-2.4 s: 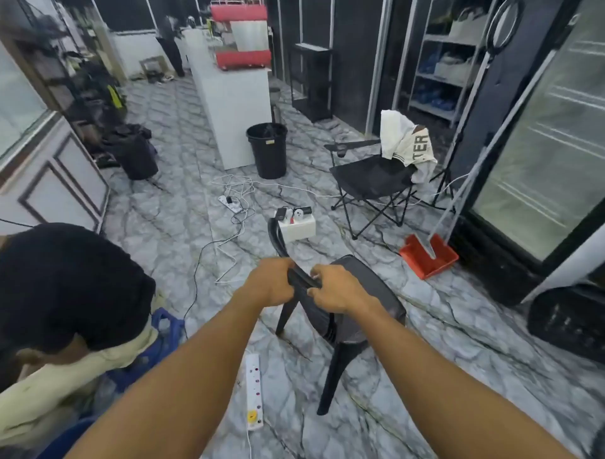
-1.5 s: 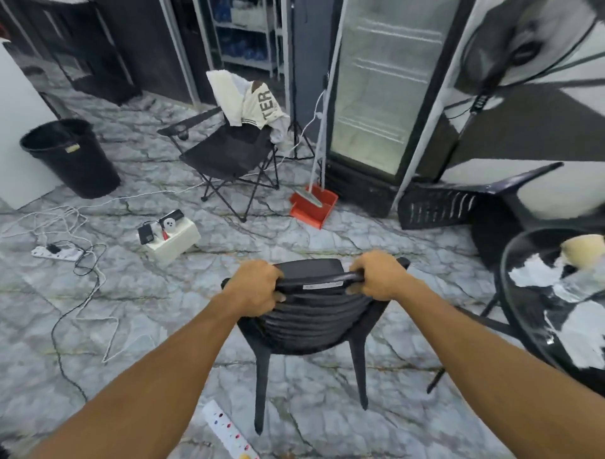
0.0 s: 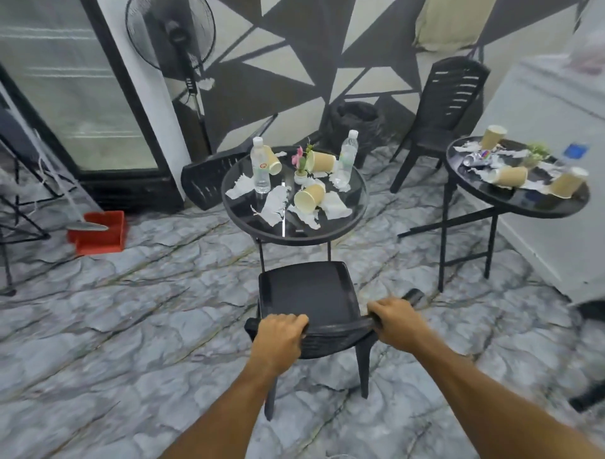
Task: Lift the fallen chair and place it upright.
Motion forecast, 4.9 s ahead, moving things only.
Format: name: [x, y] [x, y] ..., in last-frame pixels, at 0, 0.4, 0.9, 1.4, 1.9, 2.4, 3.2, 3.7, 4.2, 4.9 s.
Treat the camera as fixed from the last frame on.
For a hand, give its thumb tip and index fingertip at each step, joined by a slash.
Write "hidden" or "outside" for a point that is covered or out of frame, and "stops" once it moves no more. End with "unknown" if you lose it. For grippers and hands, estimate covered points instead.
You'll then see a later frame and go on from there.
black plastic chair: [310, 312] [335, 322] [378, 330] [267, 308] stops
black plastic chair: [208, 178] [208, 178] [208, 178] [208, 178] [208, 178] [208, 178] [208, 178] [208, 178] [208, 178] [252, 169]
left hand: [292, 352]/[296, 339] [302, 359]/[308, 346] [412, 338]/[384, 299] [508, 290]/[492, 270] [498, 218]/[490, 210] [464, 168]/[455, 161] [377, 112]/[371, 113] [324, 96]/[319, 97] [283, 109]/[279, 113] [263, 141]/[251, 145]
right hand: [383, 334]/[381, 322] [397, 339]/[390, 331] [427, 338]/[417, 295] [525, 297]/[517, 277] [522, 216]/[512, 206] [487, 166]/[476, 162] [390, 111]/[382, 111] [335, 90]/[327, 93] [288, 101]/[281, 104] [261, 141]/[247, 135]

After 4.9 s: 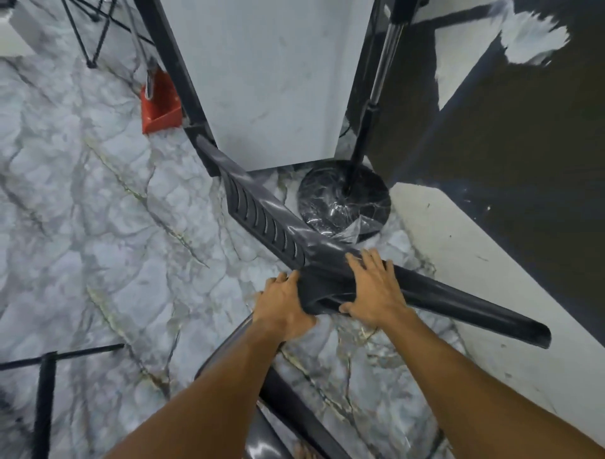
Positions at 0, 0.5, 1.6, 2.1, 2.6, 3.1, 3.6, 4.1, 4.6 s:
black plastic chair: [317, 282] [302, 286] outside hidden hidden hidden hidden hidden hidden
left hand: [317, 317]/[302, 274] [289, 333]/[273, 307] outside unknown
right hand: [338, 305]/[350, 248] [333, 308]/[353, 252] [175, 416]/[174, 339] unknown

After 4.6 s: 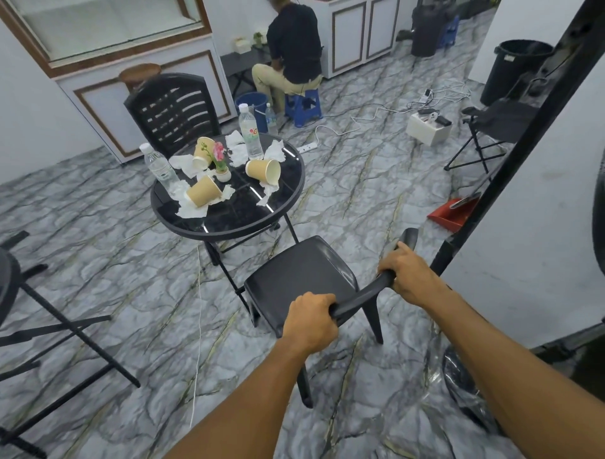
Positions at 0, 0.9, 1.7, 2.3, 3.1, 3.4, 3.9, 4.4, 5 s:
black plastic chair: [312, 286] [289, 289] stops
left hand: [334, 319]/[332, 317] [59, 297]/[61, 278] [13, 202]/[12, 193] outside outside outside outside outside outside
right hand: [390, 286]/[383, 281] [82, 261]/[89, 257] [33, 189]/[37, 189] outside outside outside outside outside outside

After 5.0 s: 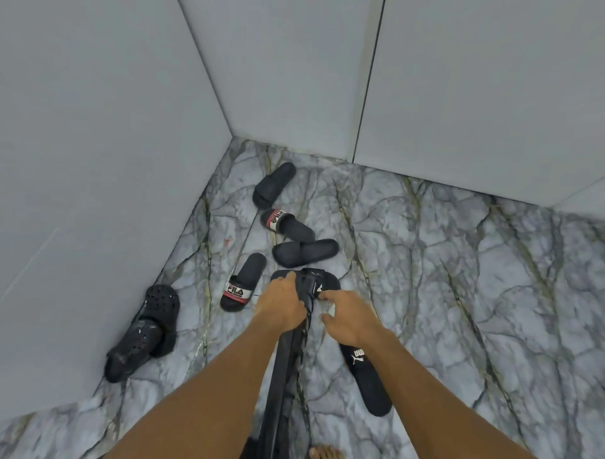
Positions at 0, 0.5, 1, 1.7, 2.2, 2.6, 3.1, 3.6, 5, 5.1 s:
black plastic chair: [282, 379] [280, 384] outside outside outside outside outside outside outside outside
left hand: [300, 303]/[294, 282] [291, 302]/[293, 298] outside unknown
right hand: [324, 314]/[319, 300] [310, 301]/[305, 279] outside unknown

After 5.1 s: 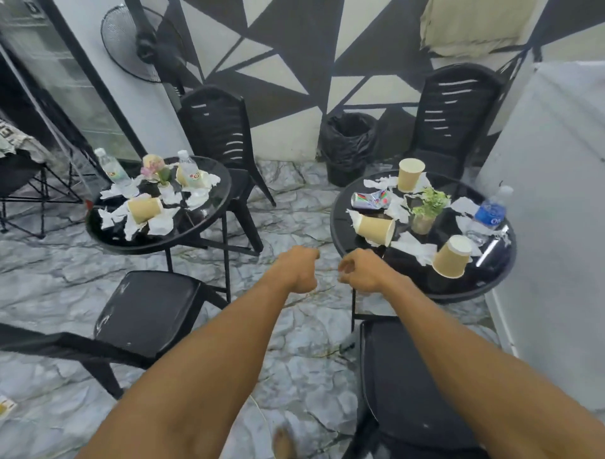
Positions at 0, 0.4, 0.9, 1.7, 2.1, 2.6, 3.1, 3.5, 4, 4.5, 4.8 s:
black plastic chair: [446, 137] [446, 137] [446, 137] [446, 137] [446, 137] [435, 135] [420, 143] [409, 162] [404, 149] [389, 164] [398, 168]
left hand: [310, 279]/[315, 256] [289, 201]/[297, 191] [300, 137]/[306, 130] [358, 77]/[358, 75] [406, 72]/[406, 74] [428, 62]/[430, 67] [446, 55]/[467, 48] [430, 86]/[441, 87] [413, 74]/[424, 65] [403, 93]/[401, 89] [407, 101]/[411, 101]
right hand: [337, 279]/[340, 274] [312, 205]/[314, 204] [318, 132]/[319, 134] [366, 78]/[368, 81] [407, 71]/[408, 74] [440, 61]/[440, 72] [430, 69]/[437, 72] [393, 97]/[407, 92] [391, 82]/[382, 83] [370, 102]/[373, 102] [378, 107]/[376, 105]

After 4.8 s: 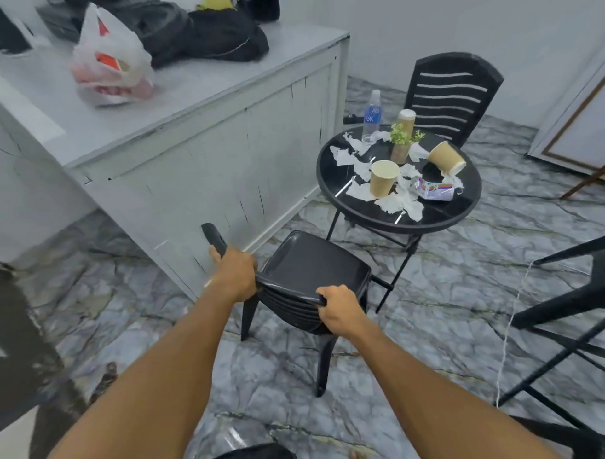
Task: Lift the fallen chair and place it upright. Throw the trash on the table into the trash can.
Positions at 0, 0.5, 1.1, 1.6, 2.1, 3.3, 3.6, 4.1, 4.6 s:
black plastic chair: [307, 282] [313, 295] [315, 295] [308, 293] stops
brown paper cup: [383, 178] [383, 178] [383, 178] [383, 178] [383, 178] [383, 175] [372, 167] [268, 268] outside
crushed drink can: [434, 190] [434, 190] [434, 190] [434, 190] [434, 190] [419, 189] [403, 162] [294, 231] outside
left hand: [257, 282]/[251, 278] [261, 293]/[254, 292] [262, 303]/[255, 301] [345, 293]/[323, 267] [447, 231]/[430, 203] [404, 174]/[377, 157] [397, 164]/[369, 148] [309, 260]/[252, 256] outside
right hand: [322, 308]/[324, 311] [323, 321]/[325, 323] [330, 330]/[333, 332] [388, 324]/[381, 300] [483, 225]/[476, 213] [432, 193]/[421, 176] [414, 166]/[404, 144] [313, 246]/[280, 213] outside

